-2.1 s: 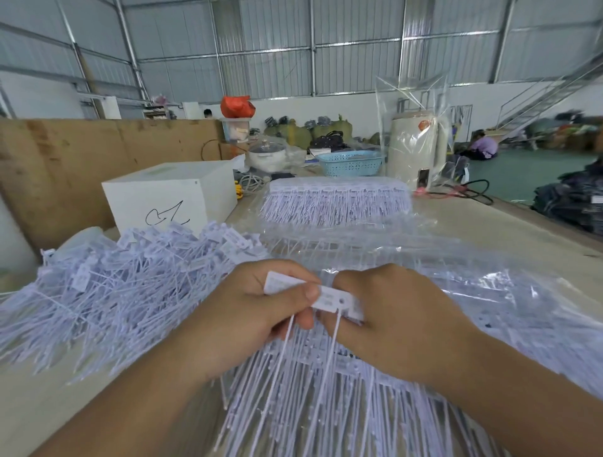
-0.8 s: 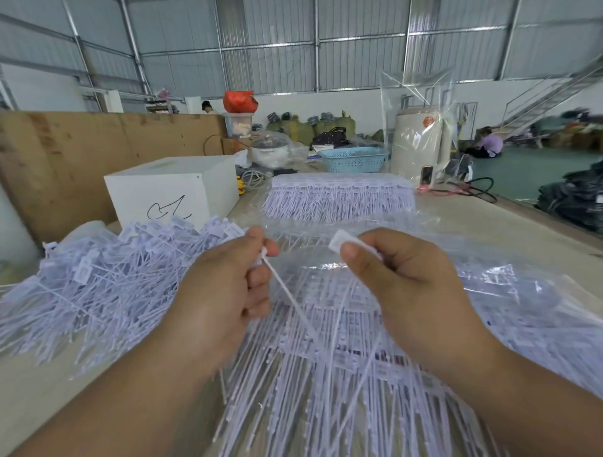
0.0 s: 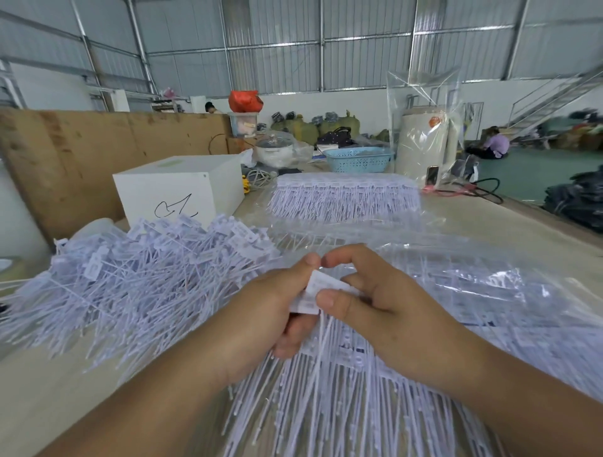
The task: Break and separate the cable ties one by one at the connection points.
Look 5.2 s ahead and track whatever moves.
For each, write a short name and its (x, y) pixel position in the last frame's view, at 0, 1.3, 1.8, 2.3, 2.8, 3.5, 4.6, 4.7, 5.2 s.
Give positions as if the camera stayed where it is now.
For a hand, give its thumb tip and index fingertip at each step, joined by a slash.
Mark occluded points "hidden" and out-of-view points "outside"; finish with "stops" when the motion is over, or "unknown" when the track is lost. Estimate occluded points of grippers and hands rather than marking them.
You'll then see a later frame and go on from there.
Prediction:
strip of joined white cable ties: (334, 287) (345, 302) (377, 229) (344, 290) (347, 280) (339, 296) (348, 274) (349, 265) (336, 292)
bunch of separated white cable ties: (303, 303) (312, 295) (269, 249) (305, 276) (302, 272) (309, 278) (307, 268) (308, 261) (304, 271)
left hand: (320, 253)/(319, 308) (335, 279)/(331, 302) (275, 234)/(275, 242) (356, 266)/(337, 296) (331, 269)/(325, 285) (328, 262)/(316, 289) (308, 243)/(302, 265) (302, 235)/(306, 261) (321, 250)/(317, 274)
right hand: (321, 295)/(318, 269) (324, 312)/(333, 335) (364, 231)/(390, 266) (312, 304)/(303, 217) (335, 292)/(363, 296) (320, 316)/(305, 232) (333, 285)/(381, 301) (331, 271)/(384, 294) (319, 307)/(364, 320)

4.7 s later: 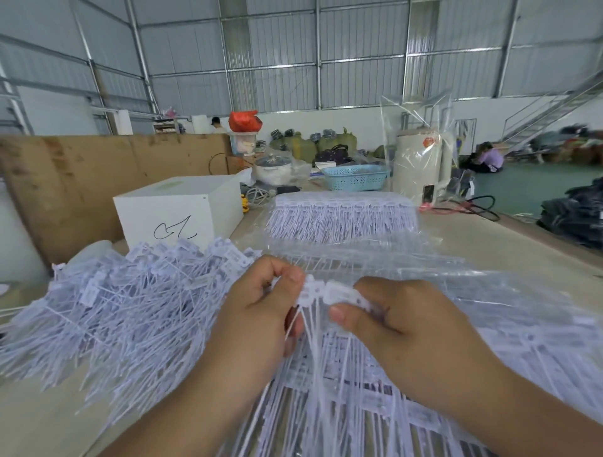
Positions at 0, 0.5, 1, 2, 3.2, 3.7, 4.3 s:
strip of joined white cable ties: (347, 296) (334, 325) (343, 324) (344, 324) (355, 324) (343, 311) (340, 293)
bunch of separated white cable ties: (306, 292) (301, 303) (306, 308) (306, 295) (315, 299) (289, 288) (287, 290)
left hand: (299, 265)/(304, 292) (318, 283)/(315, 305) (339, 307)/(318, 309) (318, 278)/(309, 292) (352, 307)/(344, 290) (321, 294)/(305, 277) (308, 279)/(309, 275)
right hand: (328, 303)/(382, 326) (317, 342)/(363, 354) (310, 337)/(312, 310) (325, 346)/(318, 316) (318, 325)/(305, 279) (336, 321)/(363, 330) (342, 295)/(348, 303)

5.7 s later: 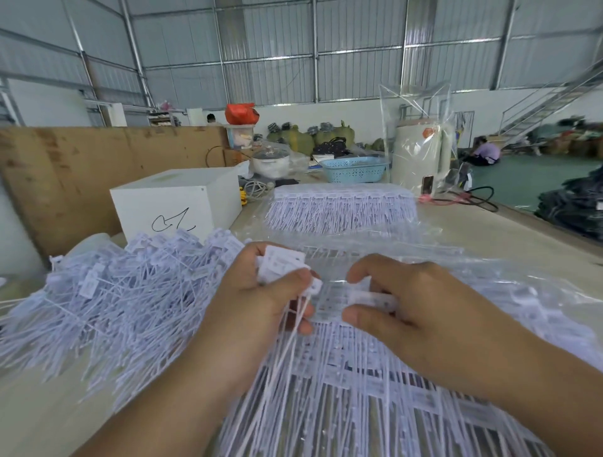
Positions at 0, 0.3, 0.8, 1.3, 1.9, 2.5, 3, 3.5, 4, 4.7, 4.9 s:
strip of joined white cable ties: (369, 301) (368, 312) (366, 301) (372, 270) (353, 279) (353, 284) (357, 296) (351, 287) hidden hidden hidden
bunch of separated white cable ties: (285, 269) (319, 280) (301, 273) (288, 270) (267, 262) (278, 263) (291, 264) (281, 266) (291, 264) (315, 270) (323, 267)
left hand: (311, 273)/(300, 259) (370, 310)/(344, 273) (341, 287)/(320, 266) (316, 262)/(304, 249) (300, 269)/(287, 252) (329, 275)/(299, 244) (358, 289)/(312, 242) (330, 277)/(295, 236) (336, 276)/(306, 238) (337, 287)/(331, 273) (370, 296)/(344, 268)
right hand: (344, 315)/(341, 280) (318, 325)/(315, 256) (343, 307)/(384, 323) (355, 280)/(350, 274) (358, 292)/(372, 299) (340, 289)/(382, 316) (327, 308)/(335, 276) (346, 291)/(378, 327) (339, 271)/(337, 252) (331, 289)/(303, 300) (335, 281)/(317, 300)

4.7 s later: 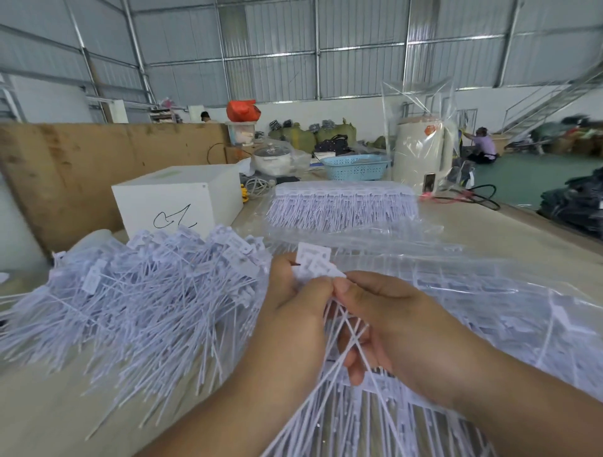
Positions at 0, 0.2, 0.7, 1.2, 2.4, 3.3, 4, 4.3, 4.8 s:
bunch of separated white cable ties: (317, 267) (325, 264) (334, 253) (256, 248) (246, 261) hidden hidden hidden hidden
heap of loose white cable ties: (145, 295) (145, 295) (145, 295) (145, 295) (146, 286) (152, 281) stops
strip of joined white cable ties: hidden hidden hidden hidden (328, 330) (327, 333) (337, 324) (331, 294) (326, 281)
left hand: (339, 284)/(332, 270) (371, 294)/(346, 266) (371, 330)/(332, 211) (247, 275)/(249, 275) (237, 285)/(216, 290) (239, 275)/(238, 273) (304, 317)/(309, 311) (301, 283)/(300, 292) (314, 278)/(303, 274)
right hand: (332, 286)/(305, 296) (337, 278)/(318, 297) (344, 264)/(321, 272) (313, 317)/(317, 293) (335, 376)/(317, 361) (324, 346)/(358, 367) (343, 324)/(334, 308) (346, 305)/(342, 295) (355, 300)/(356, 283)

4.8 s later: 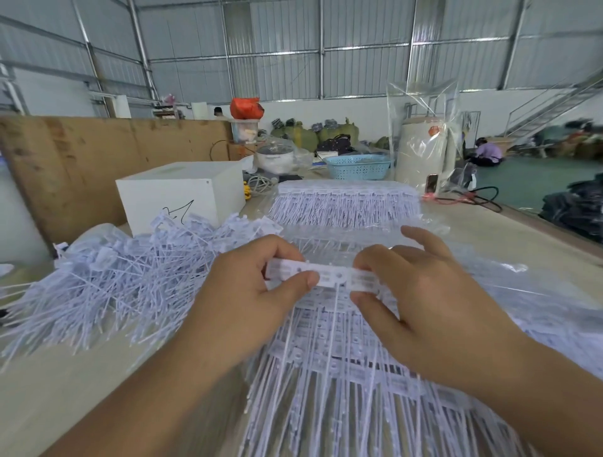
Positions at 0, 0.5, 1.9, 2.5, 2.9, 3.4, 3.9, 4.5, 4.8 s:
strip of joined white cable ties: (330, 277) (339, 281) (349, 297) (355, 266) (350, 292) (361, 293) (359, 266) (347, 294) (355, 307)
bunch of separated white cable ties: hidden hidden (306, 282) (331, 276) (316, 286) (313, 277) (329, 273) (325, 298) (324, 291)
left hand: (318, 273)/(307, 269) (321, 260)/(323, 285) (344, 262)/(348, 277) (336, 266)/(349, 264) (353, 268)/(357, 284) (353, 274)/(350, 274) (332, 261)/(352, 254) (342, 276)/(356, 287) (353, 286)/(356, 296)
right hand: (358, 296)/(360, 280) (343, 291)/(361, 299) (332, 313)/(333, 281) (344, 268)/(366, 298) (336, 303)/(324, 266) (340, 309)/(323, 254) (346, 270)/(353, 296) (326, 304)/(321, 268) (319, 318)/(328, 296)

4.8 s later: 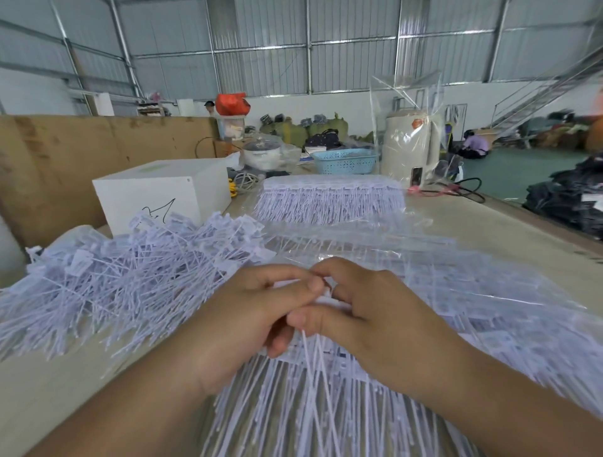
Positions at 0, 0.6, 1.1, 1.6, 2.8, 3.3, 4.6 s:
strip of joined white cable ties: (330, 302) (329, 275) (377, 208) (319, 302) (334, 275) (347, 240) (328, 266)
bunch of separated white cable ties: (297, 286) (285, 270) (216, 246) (297, 288) (278, 269) (270, 262) (276, 267)
left hand: (323, 281)/(330, 290) (324, 272)/(319, 260) (232, 231)/(235, 238) (325, 287)/(334, 286) (311, 260)/(314, 262) (293, 241)/(294, 254) (318, 256)/(301, 262)
right hand: (291, 314)/(303, 291) (311, 279)/(336, 311) (361, 211)/(370, 253) (319, 288)/(300, 247) (315, 285)/(323, 291) (315, 246)/(336, 247) (314, 275)/(343, 297)

